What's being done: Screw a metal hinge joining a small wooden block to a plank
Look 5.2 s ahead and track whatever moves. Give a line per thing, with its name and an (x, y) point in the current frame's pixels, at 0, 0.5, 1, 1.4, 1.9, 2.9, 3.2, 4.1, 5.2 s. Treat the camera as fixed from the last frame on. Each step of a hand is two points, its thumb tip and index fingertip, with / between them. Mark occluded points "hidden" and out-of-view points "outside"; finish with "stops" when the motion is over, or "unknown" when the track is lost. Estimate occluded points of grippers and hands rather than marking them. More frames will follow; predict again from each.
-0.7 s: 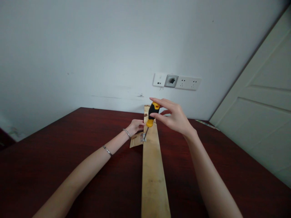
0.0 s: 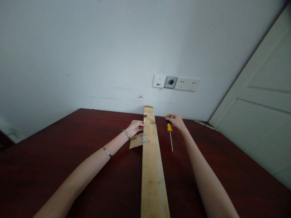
yellow and black screwdriver: (170, 128) (167, 135) (167, 135) stops
small hinged wooden block: (136, 141) (136, 141) (136, 141) (136, 141) (136, 141) (136, 141) (136, 141) (137, 137) (148, 128)
left hand: (146, 126)/(147, 123) (146, 126)/(147, 123) (146, 126)/(147, 123) (145, 126)/(146, 123) (145, 127)/(146, 123) (146, 126)/(146, 123) (146, 125)/(146, 122) (136, 147)/(138, 135) (149, 137)/(157, 117)
right hand: (166, 118)/(167, 116) (163, 125)/(164, 123) (162, 127)/(163, 124) (162, 127)/(163, 125) (161, 122)/(162, 119) (152, 126)/(152, 128) (152, 124)/(152, 125) (154, 121)/(153, 122) (154, 122)/(152, 123)

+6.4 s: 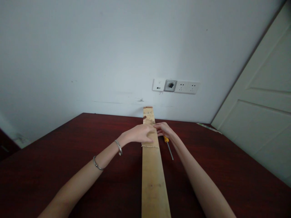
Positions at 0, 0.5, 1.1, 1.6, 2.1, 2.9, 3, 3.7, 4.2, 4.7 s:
long wooden plank: (152, 160) (152, 160) (153, 159) (154, 159) (153, 159) (155, 157) (158, 158) (175, 161) (236, 170) (240, 170)
small hinged wooden block: (151, 140) (151, 137) (136, 138) (137, 141) (135, 144) (135, 142) (135, 143) (150, 143) (200, 147) (208, 154)
left hand: (154, 141)/(156, 134) (153, 144)/(159, 126) (128, 144)/(135, 134) (132, 140)/(137, 127) (146, 126)/(146, 127) (144, 124)/(144, 124) (144, 124)/(144, 124) (161, 124)/(159, 126) (162, 126)/(161, 127) (161, 129)/(161, 130)
right hand: (153, 127)/(152, 127) (153, 126)/(152, 126) (156, 124)/(154, 124) (155, 124)/(154, 124) (152, 126)/(151, 126) (151, 131)/(159, 124) (149, 146)/(161, 131) (172, 170)/(177, 158) (229, 177)/(234, 167) (241, 180)/(244, 172)

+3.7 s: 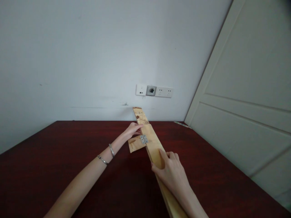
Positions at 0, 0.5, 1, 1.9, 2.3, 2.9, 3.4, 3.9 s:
yellow and black screwdriver: (150, 139) (150, 139) (150, 139) (151, 138) (151, 138) (154, 137) (161, 134) (187, 129)
long wooden plank: (157, 154) (197, 153) (202, 153) (200, 153) (200, 153) (197, 151) stops
small hinged wooden block: (136, 144) (175, 141) (181, 147) stops
left hand: (145, 126)/(144, 128) (146, 128)/(145, 129) (146, 130)/(145, 131) (151, 134)/(147, 133) (152, 133)/(148, 132) (155, 130)/(151, 132) (160, 126)/(157, 126) (146, 127)/(146, 128)
right hand: (155, 163)/(159, 153) (195, 160)/(198, 152) (203, 161)/(205, 155) (202, 161)/(204, 157) (201, 162)/(204, 156) (164, 133)/(163, 130) (159, 129)/(159, 130) (184, 125)/(186, 125)

